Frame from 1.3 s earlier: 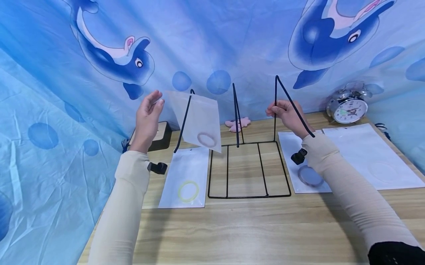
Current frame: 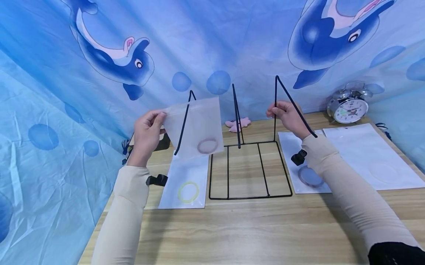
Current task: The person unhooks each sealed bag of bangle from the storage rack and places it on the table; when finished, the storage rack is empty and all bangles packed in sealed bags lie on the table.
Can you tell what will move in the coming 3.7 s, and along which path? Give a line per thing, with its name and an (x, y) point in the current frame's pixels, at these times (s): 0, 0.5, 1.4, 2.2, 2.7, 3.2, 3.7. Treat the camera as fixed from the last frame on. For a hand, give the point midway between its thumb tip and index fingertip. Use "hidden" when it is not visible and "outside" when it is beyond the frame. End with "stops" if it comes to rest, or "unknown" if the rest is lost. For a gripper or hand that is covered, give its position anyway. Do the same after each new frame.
sealed plastic bag with brown bangle: (195, 128) (194, 145) (188, 166) (162, 193) (140, 207) (133, 203) (135, 189)
left hand: (161, 112) (157, 123) (146, 147) (110, 171) (98, 182) (98, 174) (109, 160)

